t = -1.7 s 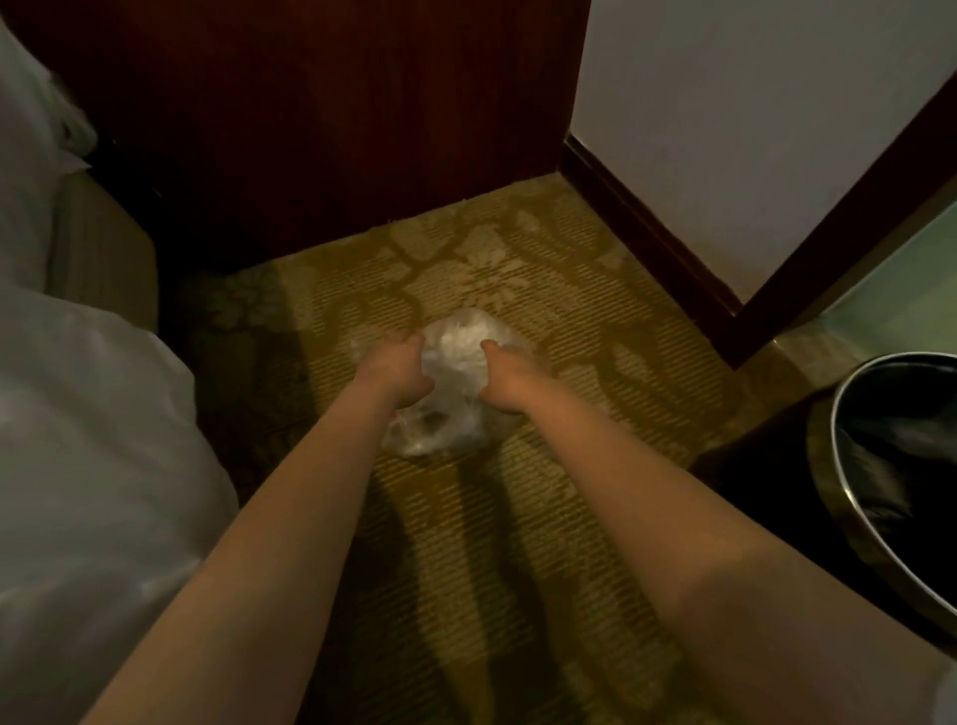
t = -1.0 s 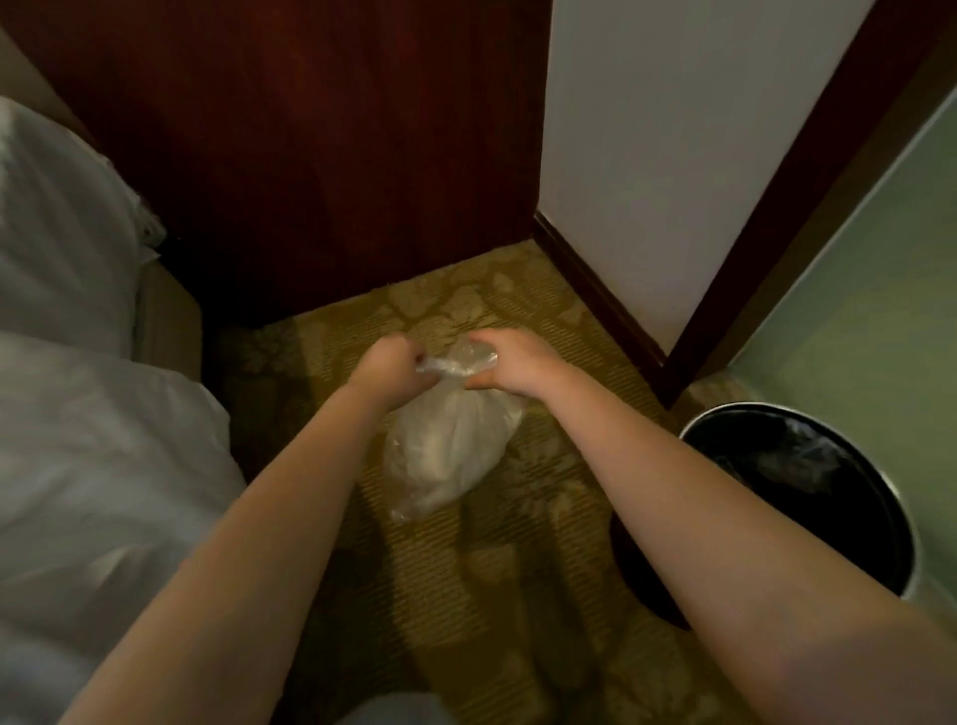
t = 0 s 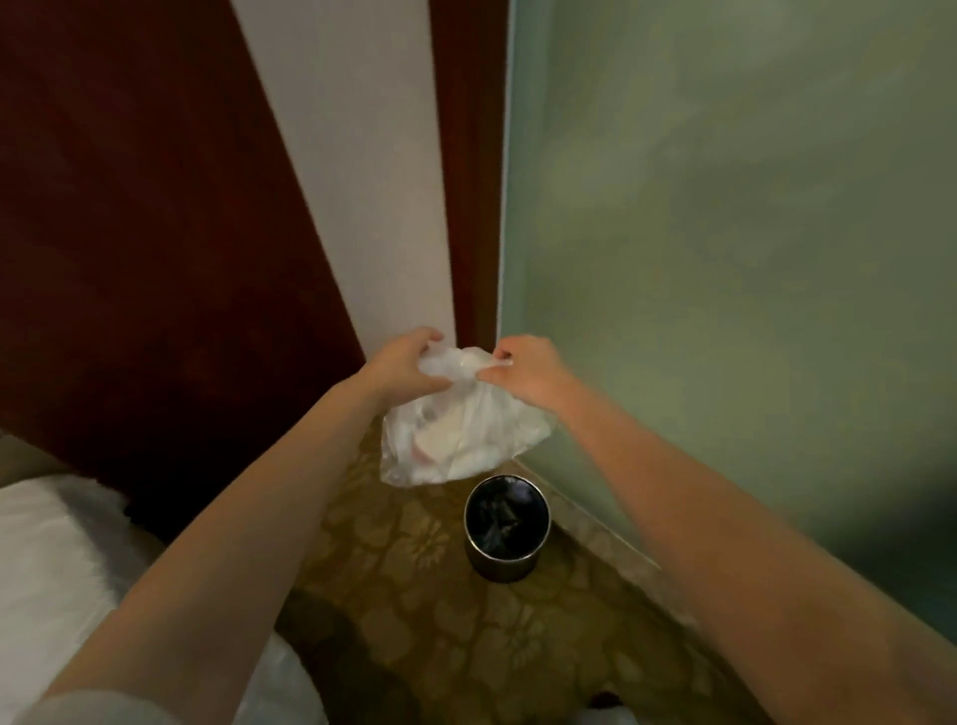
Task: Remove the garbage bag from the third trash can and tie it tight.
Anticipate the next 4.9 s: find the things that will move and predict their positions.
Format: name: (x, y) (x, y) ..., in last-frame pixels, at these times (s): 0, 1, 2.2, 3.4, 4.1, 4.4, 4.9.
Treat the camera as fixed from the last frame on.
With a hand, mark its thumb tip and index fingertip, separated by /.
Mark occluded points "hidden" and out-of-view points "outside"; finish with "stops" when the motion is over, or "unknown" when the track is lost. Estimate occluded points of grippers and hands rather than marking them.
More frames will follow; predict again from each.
knotted whitish garbage bag: (458, 423) outside hidden hidden hidden hidden hidden
left hand: (451, 384)/(439, 338) outside unknown
right hand: (476, 372)/(496, 375) outside unknown

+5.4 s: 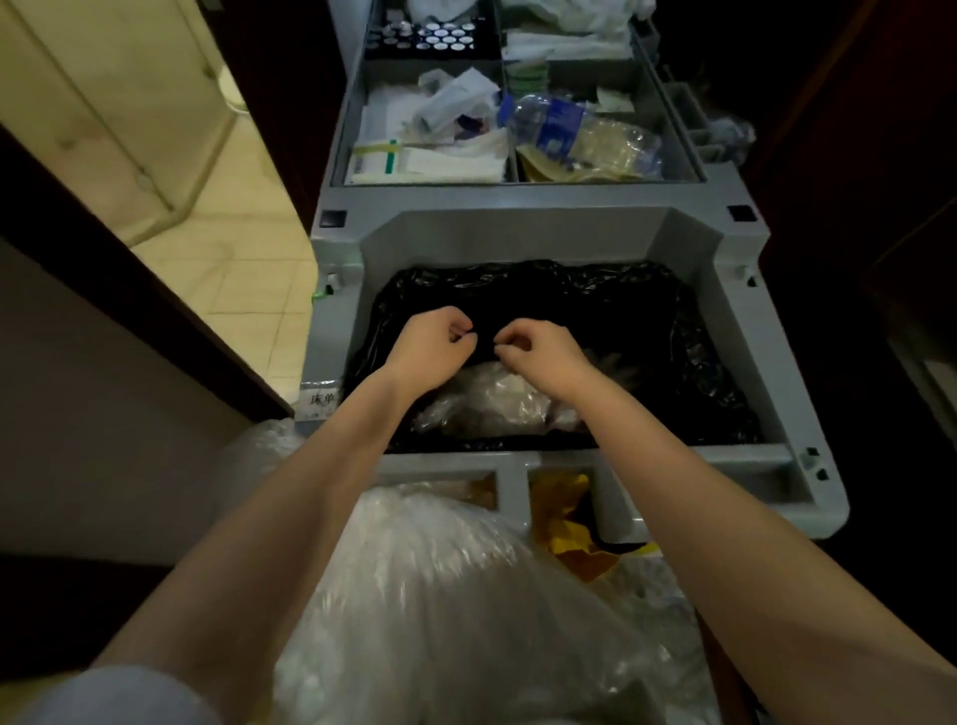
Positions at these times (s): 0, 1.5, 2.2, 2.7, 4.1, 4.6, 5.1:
black trash can sleeve with chrome rim: (199, 671) (199, 671) (199, 671) (199, 671) (179, 673) (173, 684) (136, 702)
left hand: (469, 334)/(466, 325) outside outside outside outside/(65, 712) outside/(72, 724) outside
right hand: (495, 346)/(491, 339) outside outside outside (177, 697)/(189, 657) (182, 700)/(190, 684) (151, 703)/(154, 682)

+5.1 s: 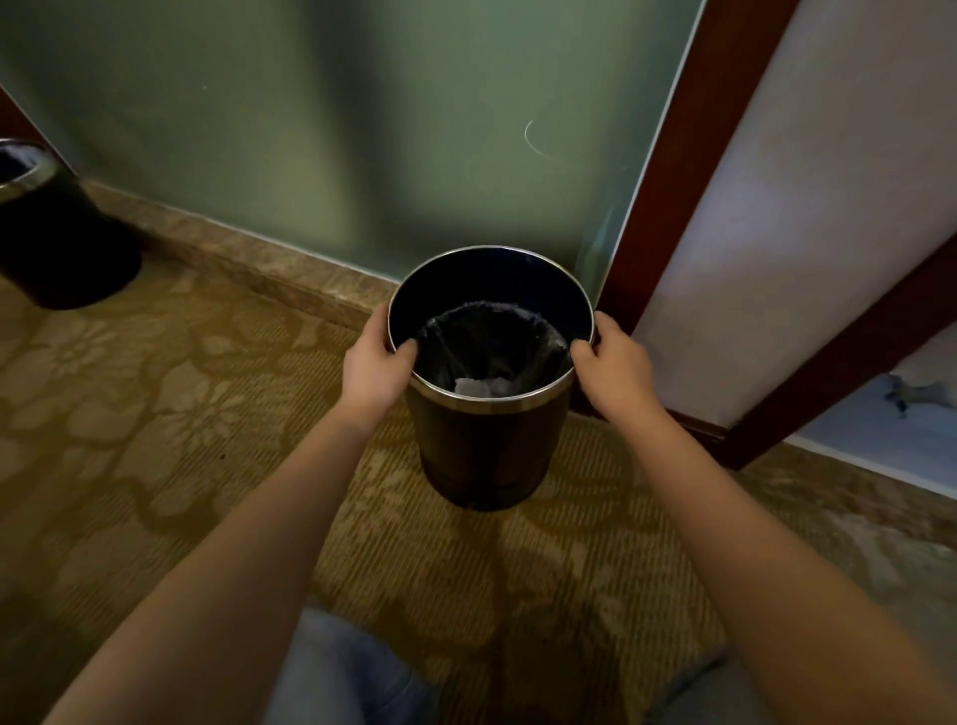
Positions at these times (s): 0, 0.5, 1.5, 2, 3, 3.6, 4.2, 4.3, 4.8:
black trash can sleeve with chrome rim: (489, 374) (477, 279) (306, 322) (296, 329) (299, 338) stops
clear garbage bag with tissues: (489, 353) (489, 353) (489, 353) (489, 353) (489, 388) (488, 380) (498, 378) (493, 376) (495, 370)
left hand: (413, 340)/(404, 301) (360, 215)/(314, 172) (231, 339)/(193, 303) (299, 333)/(269, 312) (458, 394)/(441, 402) (467, 378)/(460, 359) (485, 360)/(476, 380) (477, 353)/(461, 370) (443, 301)/(409, 296)
right hand: (575, 341)/(573, 324) (593, 194)/(586, 167) (367, 310)/(382, 273) (357, 317)/(360, 288) (505, 411)/(514, 418) (498, 432)/(499, 432) (540, 326)/(539, 348) (535, 343)/(541, 367) (561, 302)/(572, 301)

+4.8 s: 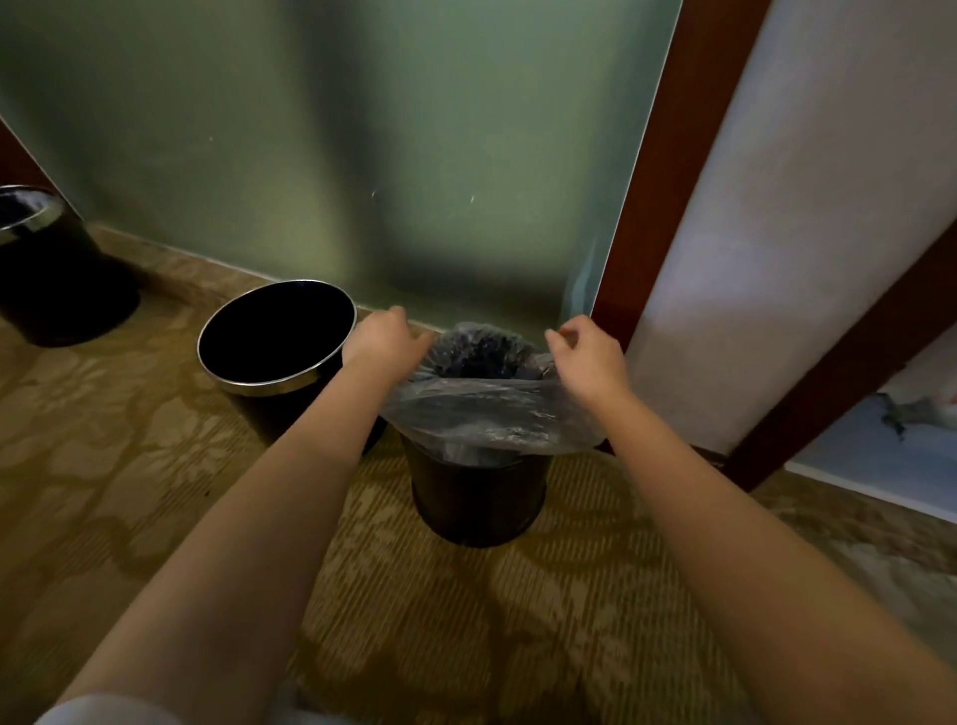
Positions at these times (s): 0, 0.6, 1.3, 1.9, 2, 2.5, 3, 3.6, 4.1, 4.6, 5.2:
clear garbage bag with tissues: (486, 396) (477, 406) (482, 444) (471, 392) (469, 387) (466, 418) (468, 412) (479, 402) (486, 409) (473, 382) (477, 377)
left hand: (432, 328)/(399, 324) (392, 366)/(390, 372) (440, 405)/(391, 384) (396, 311)/(381, 331) (398, 287)/(390, 313) (405, 309)/(391, 330) (370, 303)/(360, 307) (415, 298)/(419, 303) (441, 314)/(436, 328) (512, 515)/(507, 451) (399, 357)/(391, 336)
right hand: (550, 326)/(560, 326) (559, 357)/(549, 366) (494, 353)/(513, 354) (528, 342)/(521, 347) (533, 393)/(532, 388) (456, 379)/(450, 362) (479, 388)/(491, 371) (526, 400)/(536, 389) (523, 385)/(531, 355) (553, 338)/(548, 331) (439, 327)/(445, 267)

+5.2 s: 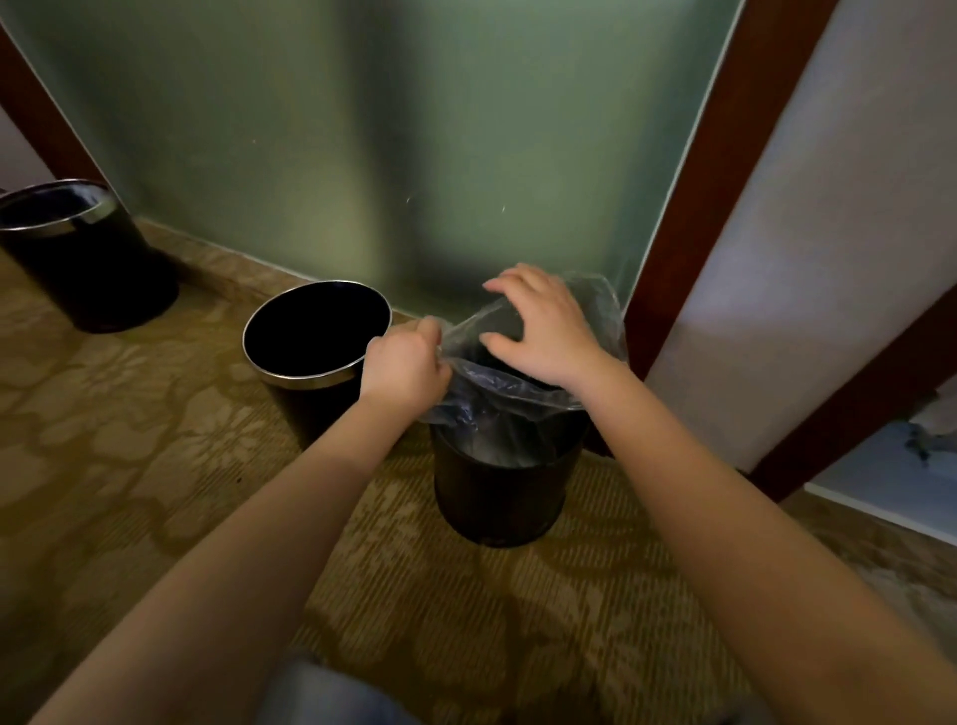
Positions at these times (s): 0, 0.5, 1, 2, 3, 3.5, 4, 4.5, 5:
clear garbage bag with tissues: (511, 381) (519, 405) (513, 403) (514, 403) (491, 413) (481, 421) (510, 418) (515, 420) (518, 416)
left hand: (439, 358)/(431, 338) (460, 398)/(479, 355) (472, 323)/(475, 305) (515, 350)/(508, 351) (423, 360)/(418, 354) (445, 362)/(436, 364) (495, 374)/(480, 358) (523, 380)/(529, 358) (534, 392)/(520, 350)
right hand: (480, 333)/(488, 276) (514, 378)/(508, 386) (474, 389)/(491, 328) (514, 358)/(510, 309) (558, 379)/(570, 384) (503, 402)/(518, 408) (497, 368)/(507, 366) (544, 366)/(545, 374) (546, 342)/(546, 355)

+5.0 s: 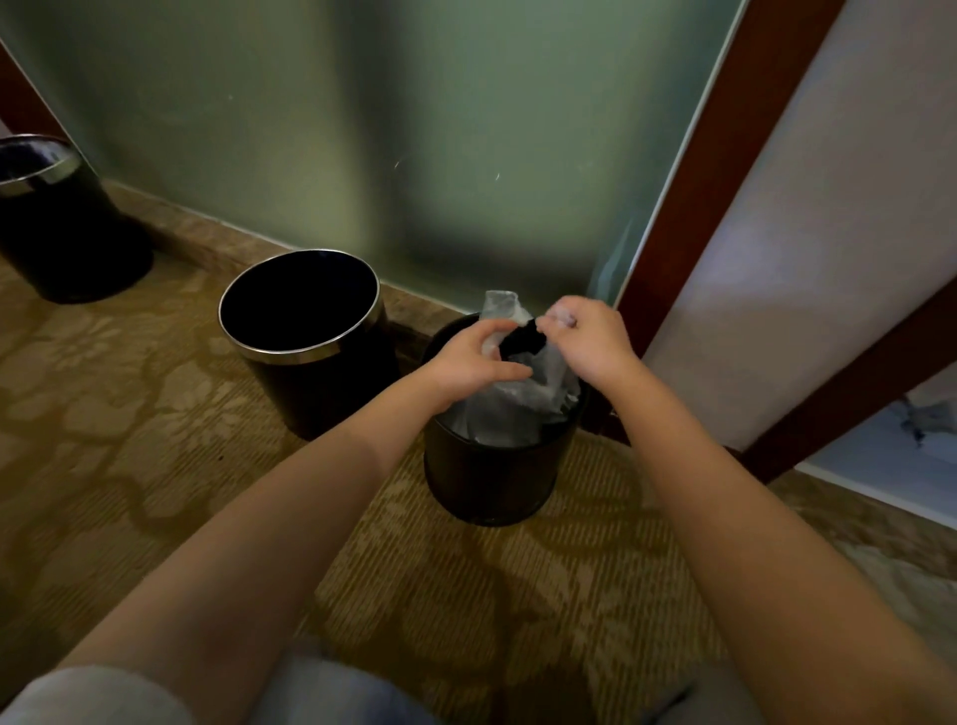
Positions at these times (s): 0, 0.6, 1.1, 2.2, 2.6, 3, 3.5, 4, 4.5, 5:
clear garbage bag with tissues: (513, 395) (515, 395) (507, 393) (500, 396) (503, 394) (503, 395) (500, 399) (497, 401) (498, 395) (492, 360)
left hand: (530, 370)/(516, 325) (540, 366)/(539, 376) (510, 325)/(497, 324) (522, 370)/(513, 348) (491, 340)/(487, 344) (498, 339)/(509, 334) (500, 354)/(502, 348) (485, 358)/(485, 354) (451, 377)/(444, 357) (462, 325)/(455, 322)
right hand: (543, 317)/(543, 331) (570, 352)/(527, 325) (536, 330)/(536, 347) (523, 385)/(503, 367) (518, 367)/(534, 375) (532, 353)/(531, 357) (548, 345)/(549, 350) (529, 355)/(523, 366) (549, 355)/(551, 371) (527, 294)/(532, 271)

